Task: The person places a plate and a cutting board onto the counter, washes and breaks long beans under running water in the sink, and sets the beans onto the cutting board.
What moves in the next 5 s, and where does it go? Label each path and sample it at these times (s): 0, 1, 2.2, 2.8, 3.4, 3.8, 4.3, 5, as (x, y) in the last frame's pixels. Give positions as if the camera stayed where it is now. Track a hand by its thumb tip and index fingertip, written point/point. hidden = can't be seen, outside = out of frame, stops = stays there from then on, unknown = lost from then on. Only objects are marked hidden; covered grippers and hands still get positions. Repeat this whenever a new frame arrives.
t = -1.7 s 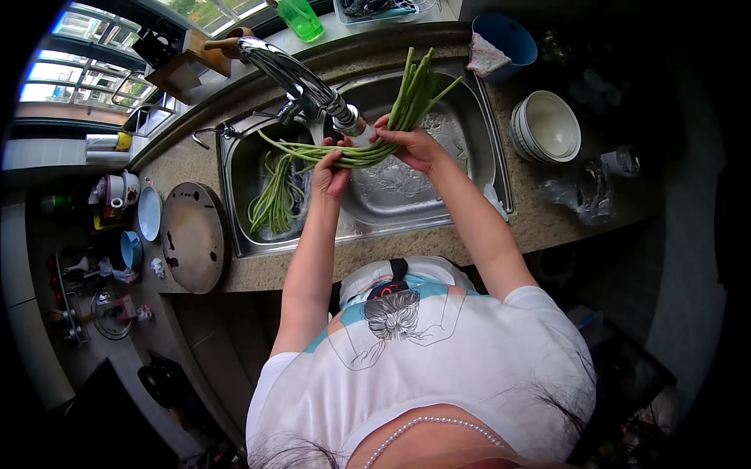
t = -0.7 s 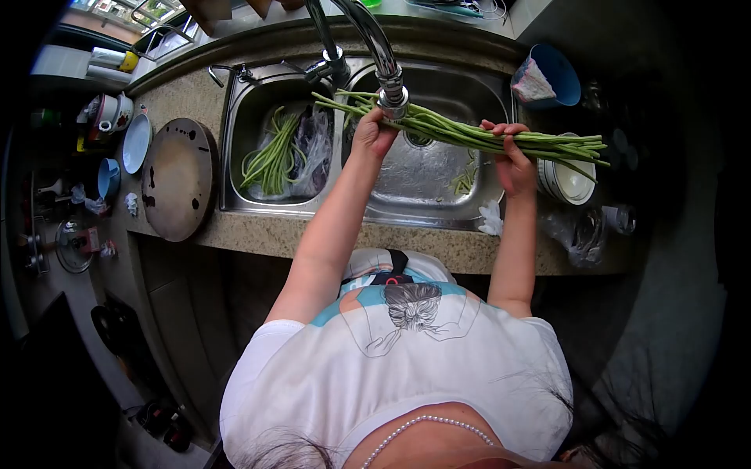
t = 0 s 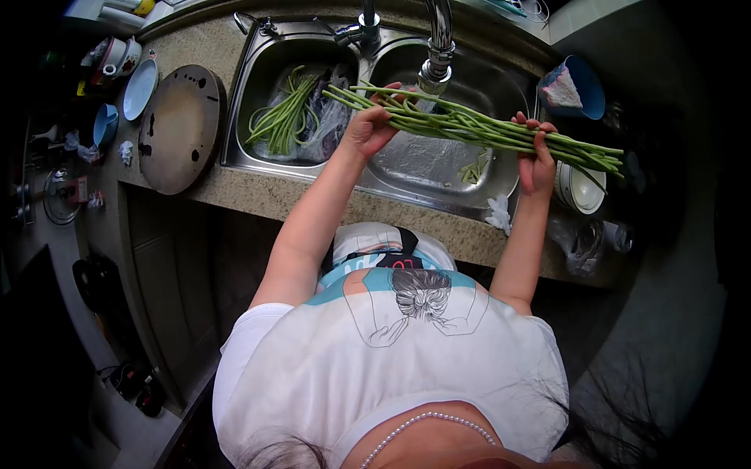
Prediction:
bunch of long green beans: (475, 129) (482, 137) (529, 145) (536, 145) (538, 147) (474, 99) (493, 97) (516, 110)
left hand: (387, 114)/(399, 85) (408, 114)/(417, 102) (403, 117)/(404, 116) (423, 141)/(422, 143) (405, 111)/(403, 98) (473, 123)/(473, 111) (434, 123)/(430, 124) (400, 117)/(403, 118)
right hand: (544, 135)/(542, 127) (570, 140)/(566, 134) (611, 162)/(607, 161) (624, 166)/(620, 163) (597, 138)/(592, 135) (491, 74)/(487, 76) (538, 70)/(534, 69) (590, 96)/(583, 98)

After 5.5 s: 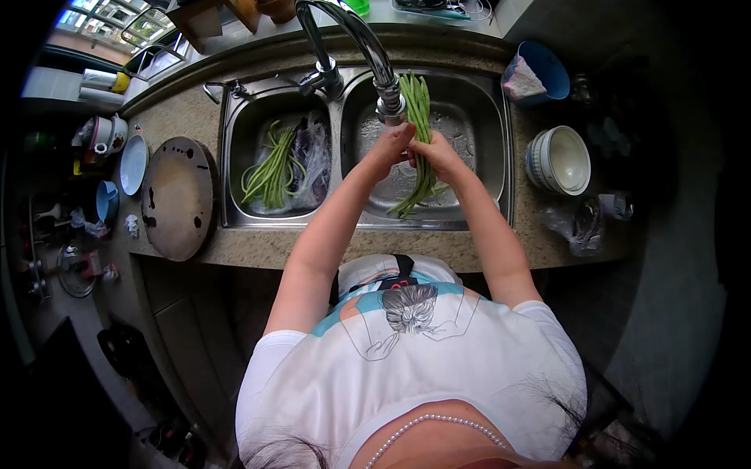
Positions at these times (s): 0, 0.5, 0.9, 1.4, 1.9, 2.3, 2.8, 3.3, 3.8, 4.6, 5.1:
bunch of long green beans: (421, 147) (380, 160) (392, 177) (407, 170) (409, 158) (416, 158) stops
left hand: (420, 130)/(421, 133) (383, 133)/(386, 135) (410, 169)/(412, 161) (428, 167)/(420, 163) (430, 146)/(424, 146) (431, 149)/(430, 150) (427, 144)/(431, 141) (423, 152)/(427, 149) stops
right hand: (407, 142)/(405, 138) (399, 165)/(396, 155) (395, 113)/(384, 115) (405, 125)/(405, 118) (426, 118)/(438, 114) (437, 116)/(437, 117) (450, 113)/(441, 118) (448, 113)/(437, 111) (442, 121)/(436, 117) (442, 124)/(436, 122) (429, 132)/(424, 133)

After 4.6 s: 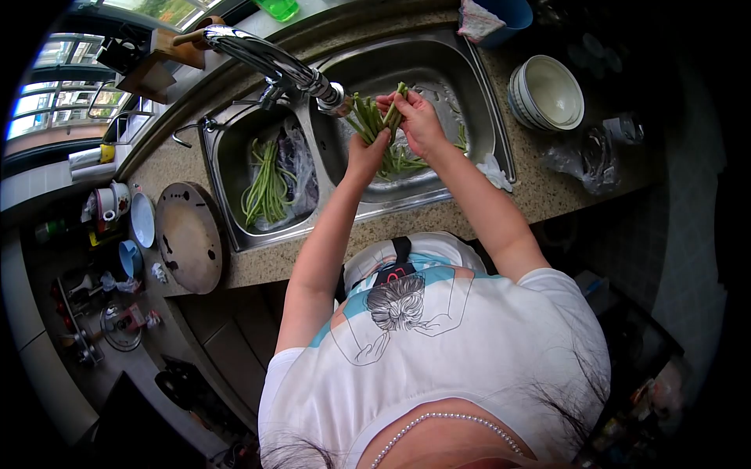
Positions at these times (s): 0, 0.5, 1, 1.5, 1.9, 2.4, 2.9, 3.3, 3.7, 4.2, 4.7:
bunch of long green beans: (383, 138) (385, 140) (384, 145) (385, 143) (389, 146) (390, 146) (389, 149) (387, 155) (387, 157) (387, 155) (383, 151)
left hand: (388, 133)/(387, 129) (385, 128)/(387, 126) (387, 141)/(393, 136) (386, 136)/(390, 137) (391, 142)/(390, 144) (391, 138)/(392, 141) (381, 147)/(386, 153) (381, 144)/(386, 150) (374, 142)/(380, 145) stops
right hand: (397, 95)/(391, 96) (387, 108)/(383, 111) (384, 126)/(379, 126) (398, 113)/(395, 118) (384, 128)/(386, 126) (389, 121)/(392, 123) (406, 104)/(406, 114) (377, 130)/(382, 127) (378, 129)/(385, 127) (382, 115)/(386, 121) (370, 125)/(371, 123)

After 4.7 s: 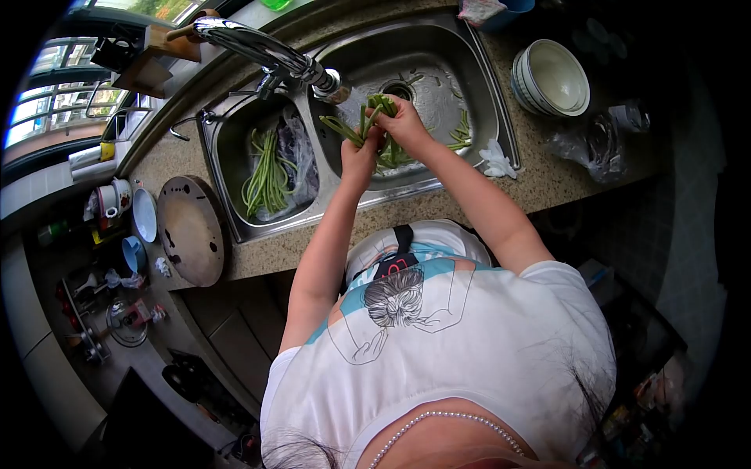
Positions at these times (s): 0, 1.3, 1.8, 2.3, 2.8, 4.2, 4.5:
bunch of long green beans: (383, 137) (375, 137) (366, 131) (367, 140) (374, 133) (357, 139) (365, 134)
left hand: (375, 127)/(382, 133) (357, 126)/(370, 140) (338, 131)/(350, 136) (358, 138)/(360, 146) (365, 135)/(362, 135) (358, 125)/(356, 120) (365, 113)/(360, 104)
right hand: (368, 111)/(369, 109) (359, 112)/(361, 110) (347, 101)/(342, 97) (348, 117)/(348, 118) (361, 105)/(361, 106) (324, 118)/(321, 109) (333, 104)/(335, 99)

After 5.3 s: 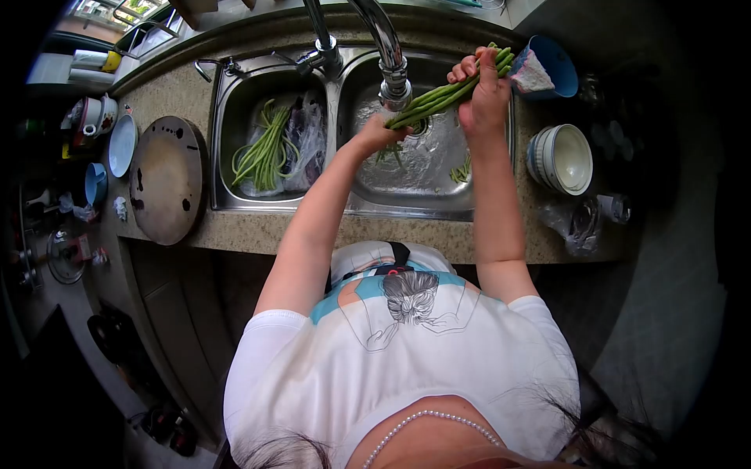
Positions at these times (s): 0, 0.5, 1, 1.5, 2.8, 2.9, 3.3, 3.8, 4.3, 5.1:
bunch of long green beans: (428, 106) (457, 97) (461, 96) (472, 97) (420, 106) (418, 103) (442, 92) (469, 89) (481, 98) (410, 146)
left hand: (411, 133)/(406, 130) (425, 124)/(420, 111) (403, 132)/(405, 124) (405, 123)/(405, 111) (424, 127)/(424, 116) (406, 135)/(405, 128) (403, 130)/(399, 130) (423, 118)/(417, 113) (397, 134)/(393, 144) (415, 120)/(427, 127)
right hand: (493, 52)/(479, 58) (558, 56)/(539, 57) (587, 64)/(573, 68) (597, 73)/(582, 76) (478, 50)/(468, 62) (484, 44)/(474, 55) (540, 45)/(529, 54) (585, 51)/(573, 58) (605, 61)/(593, 66) (427, 80)/(425, 93)

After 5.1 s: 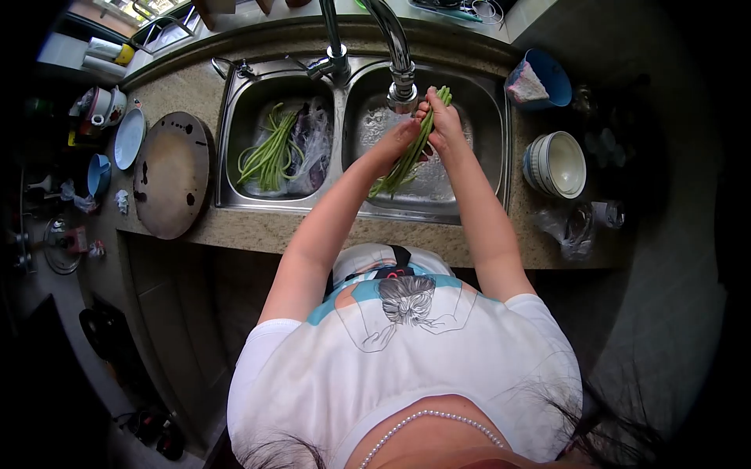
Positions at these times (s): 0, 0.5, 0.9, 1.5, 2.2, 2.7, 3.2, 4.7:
bunch of long green beans: (413, 148) (396, 153) (394, 107) (356, 106) (288, 120) (153, 166) (56, 243) (152, 175)
left hand: (419, 122)/(430, 130) (412, 153)/(403, 159) (398, 85)/(400, 87) (316, 71)/(331, 83) (238, 85)/(261, 96) (95, 153)/(113, 153) (25, 243)/(34, 240) (179, 149)/(169, 146)
right hand: (431, 88)/(428, 99) (449, 80)/(449, 80) (419, 103)/(400, 109) (384, 139)/(389, 120) (421, 173)/(430, 159) (341, 149)/(342, 140) (269, 81)/(278, 74) (185, 16)/(193, 7)

